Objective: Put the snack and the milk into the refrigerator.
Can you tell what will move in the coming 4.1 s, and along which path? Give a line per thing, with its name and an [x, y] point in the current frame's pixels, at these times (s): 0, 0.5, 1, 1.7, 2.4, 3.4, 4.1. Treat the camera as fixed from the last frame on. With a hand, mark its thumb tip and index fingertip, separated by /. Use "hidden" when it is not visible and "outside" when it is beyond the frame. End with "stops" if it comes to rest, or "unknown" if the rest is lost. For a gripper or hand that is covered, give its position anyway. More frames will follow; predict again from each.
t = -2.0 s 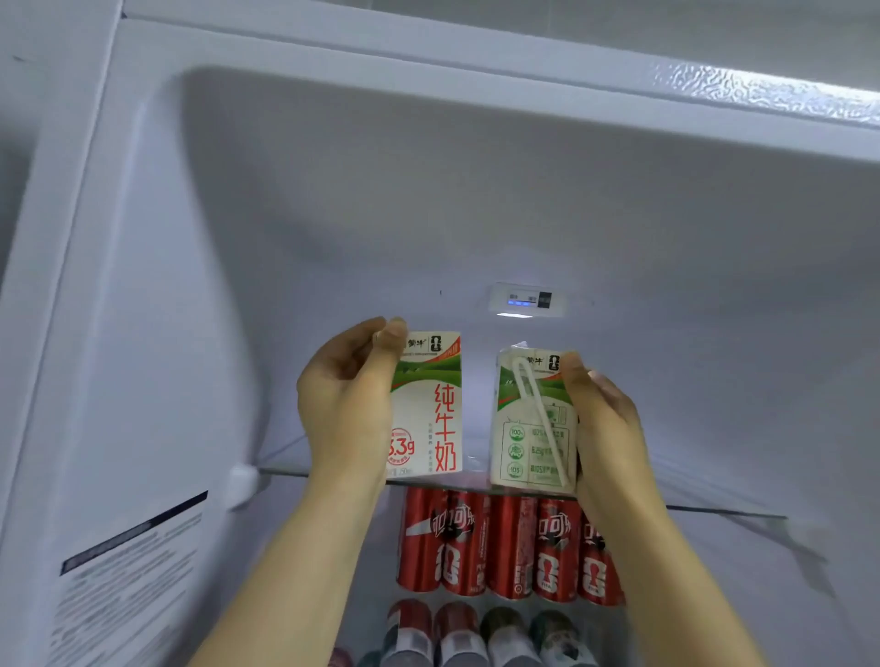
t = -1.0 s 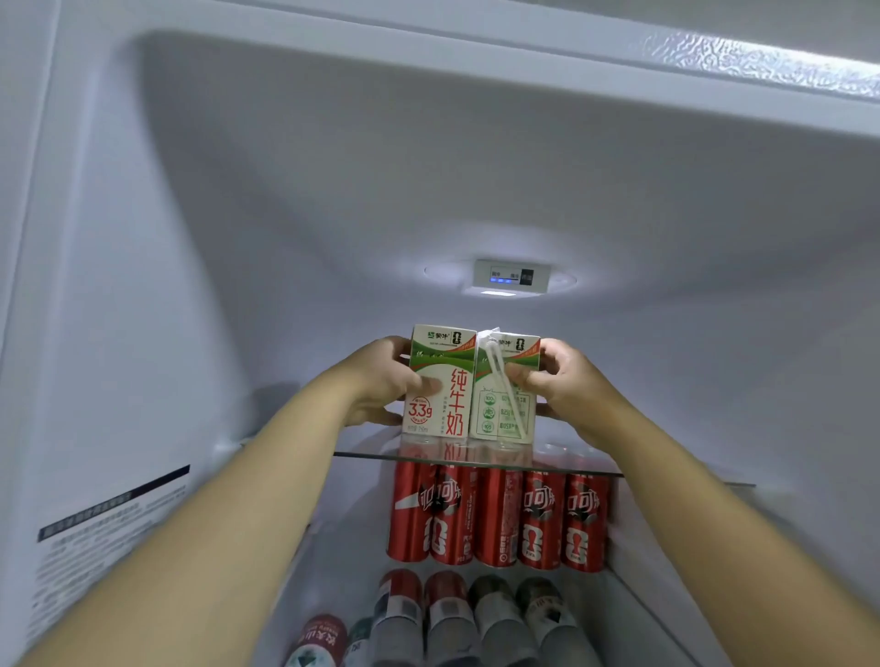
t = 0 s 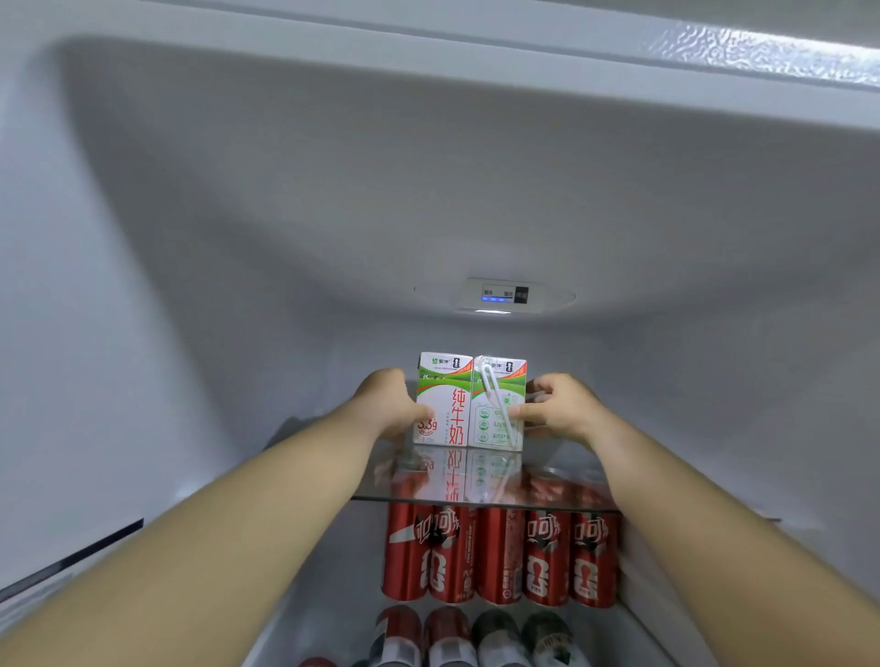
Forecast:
left hand: [435, 414]/[408, 390] [460, 419]/[443, 384] [606, 518]/[594, 442] unknown
right hand: [510, 416]/[520, 401] [516, 411]/[535, 392] [745, 492]/[725, 436] unknown

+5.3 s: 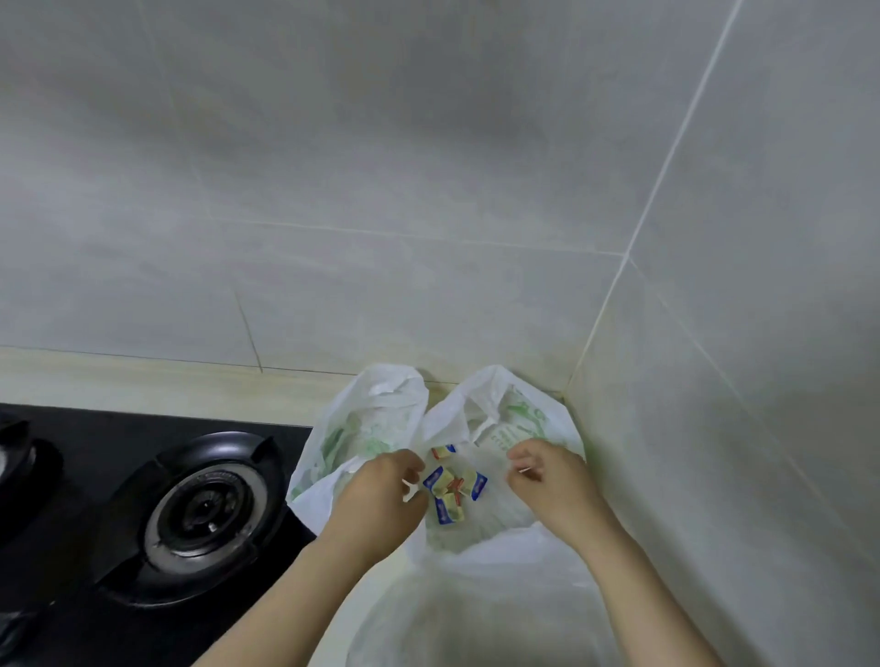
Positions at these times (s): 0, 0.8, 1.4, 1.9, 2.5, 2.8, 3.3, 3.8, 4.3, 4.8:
small butter portion packs: [444, 495] [444, 495] [446, 492] [444, 492] [445, 512] [447, 512] [438, 497] [405, 456] [39, 630] hidden
small butter portion packs: [462, 473] [462, 473] [461, 469] [469, 482] [480, 489] [478, 492] [484, 478] [485, 431] [223, 506] hidden
left hand: [426, 487]/[427, 469] [430, 488]/[427, 471] [457, 510]/[444, 459] [455, 513]/[444, 478] [456, 514]/[445, 480] [449, 517]/[446, 479] [446, 490]/[432, 496] [423, 462]/[411, 470] [87, 624]/[50, 632] unknown
right hand: [511, 472]/[505, 455] [448, 432]/[443, 425] [458, 446]/[433, 436] [466, 452]/[439, 448] [487, 485]/[474, 461] [474, 508]/[466, 456] [477, 481]/[478, 471] [463, 443]/[469, 431] [190, 554]/[171, 527] unknown

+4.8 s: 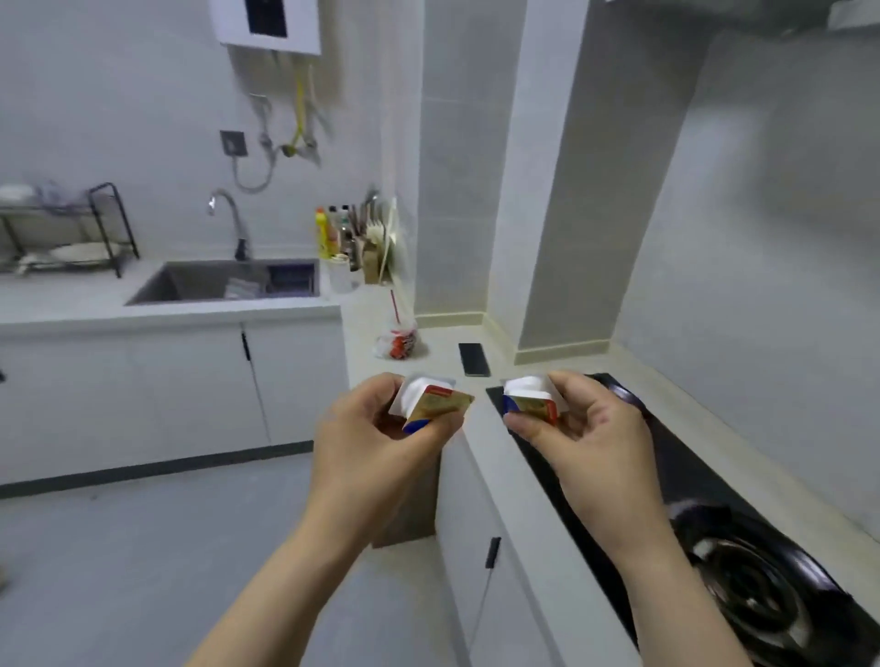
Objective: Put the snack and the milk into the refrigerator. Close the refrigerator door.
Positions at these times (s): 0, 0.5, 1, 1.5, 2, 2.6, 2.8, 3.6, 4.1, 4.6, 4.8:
small butter portion packs: [430, 404] outside hidden hidden hidden hidden hidden hidden hidden hidden hidden
small butter portion packs: [532, 399] outside hidden hidden hidden hidden hidden hidden hidden hidden hidden
left hand: [468, 416]/[447, 400] outside unknown
right hand: [502, 419]/[510, 384] outside unknown

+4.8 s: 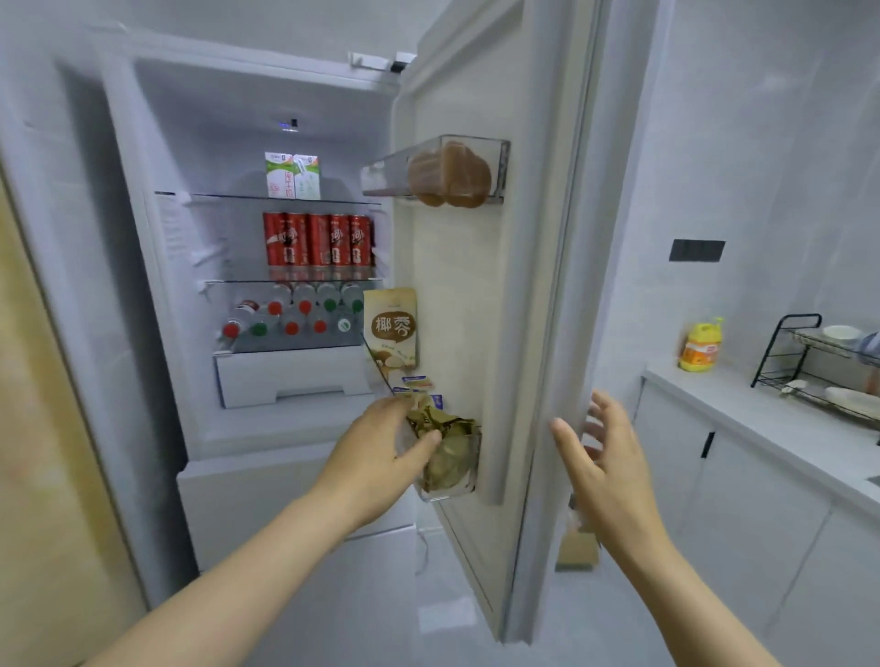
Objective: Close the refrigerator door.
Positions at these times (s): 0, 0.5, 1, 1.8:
white refrigerator door: [474, 289] [321, 284] [218, 245] [268, 207]
left hand: [437, 428]/[426, 391] [291, 449]/[285, 412] [159, 395]/[141, 360] [150, 319]/[141, 320]
right hand: [553, 421]/[577, 390] [373, 430]/[364, 415] [210, 394]/[215, 350] [226, 342]/[232, 281]

